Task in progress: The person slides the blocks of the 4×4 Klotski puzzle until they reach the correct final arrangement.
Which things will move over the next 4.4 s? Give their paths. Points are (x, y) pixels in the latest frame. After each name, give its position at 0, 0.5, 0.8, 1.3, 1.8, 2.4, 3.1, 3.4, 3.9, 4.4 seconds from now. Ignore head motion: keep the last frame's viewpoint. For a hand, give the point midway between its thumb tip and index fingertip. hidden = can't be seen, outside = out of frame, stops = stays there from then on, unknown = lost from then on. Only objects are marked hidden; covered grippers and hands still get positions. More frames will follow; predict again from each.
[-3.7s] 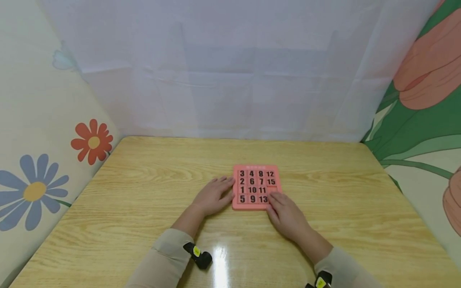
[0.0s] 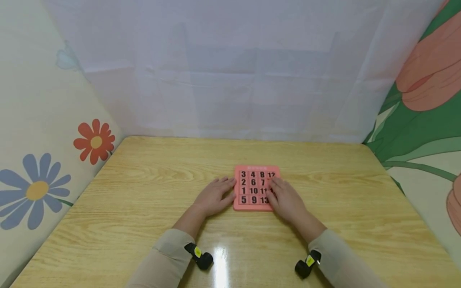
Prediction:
right hand: (253, 186) (250, 177) (250, 178) (250, 181) (250, 185) (251, 186) (245, 182) stops

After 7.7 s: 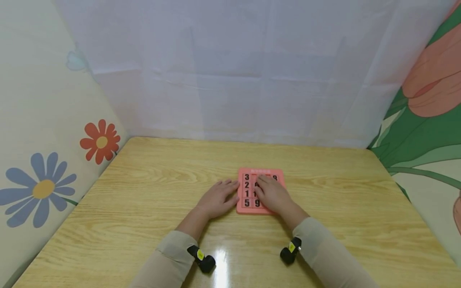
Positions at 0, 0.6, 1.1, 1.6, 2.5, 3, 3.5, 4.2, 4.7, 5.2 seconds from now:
pink number 3 tile: (246, 177) (246, 177) (246, 177) (246, 177) (251, 177) (255, 178) stops
right hand: (240, 181) (244, 182) (245, 180) (235, 180) (233, 181) (236, 181) (239, 182) (235, 185) (231, 190) (231, 187)

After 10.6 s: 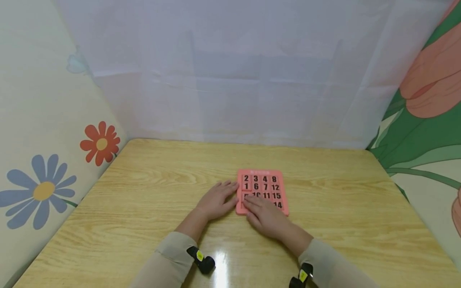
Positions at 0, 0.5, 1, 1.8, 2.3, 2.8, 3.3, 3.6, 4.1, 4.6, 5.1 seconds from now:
pink number 9 tile: hidden hidden (256, 203) (252, 203) (247, 203) stops
pink number 13 tile: (267, 204) (267, 204) (267, 204) (267, 204) (267, 204) (267, 204) (267, 204) (267, 203) (262, 204) (258, 204) (257, 203)
right hand: (229, 206) (229, 202) (240, 204) (237, 208) (231, 208) (237, 209) (255, 210) (254, 210) (246, 211) (241, 211) (251, 210)

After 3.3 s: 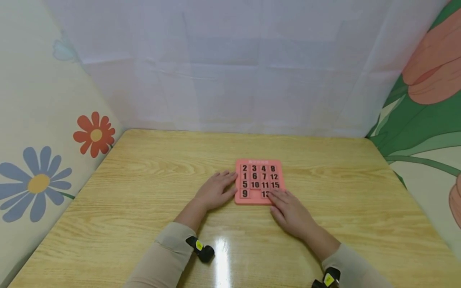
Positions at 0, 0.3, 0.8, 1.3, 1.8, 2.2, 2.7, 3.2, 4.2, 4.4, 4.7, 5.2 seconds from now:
pink number 13 tile: (266, 194) (265, 194) (260, 194) (256, 194) stops
pink number 14 tile: (276, 195) (276, 195) (276, 195) (276, 195) (276, 195) (276, 195) (272, 194) (267, 195) stops
right hand: (254, 201) (252, 201) (245, 201) (240, 202) (249, 201) (256, 201) (253, 201) (247, 201) (255, 188) unknown

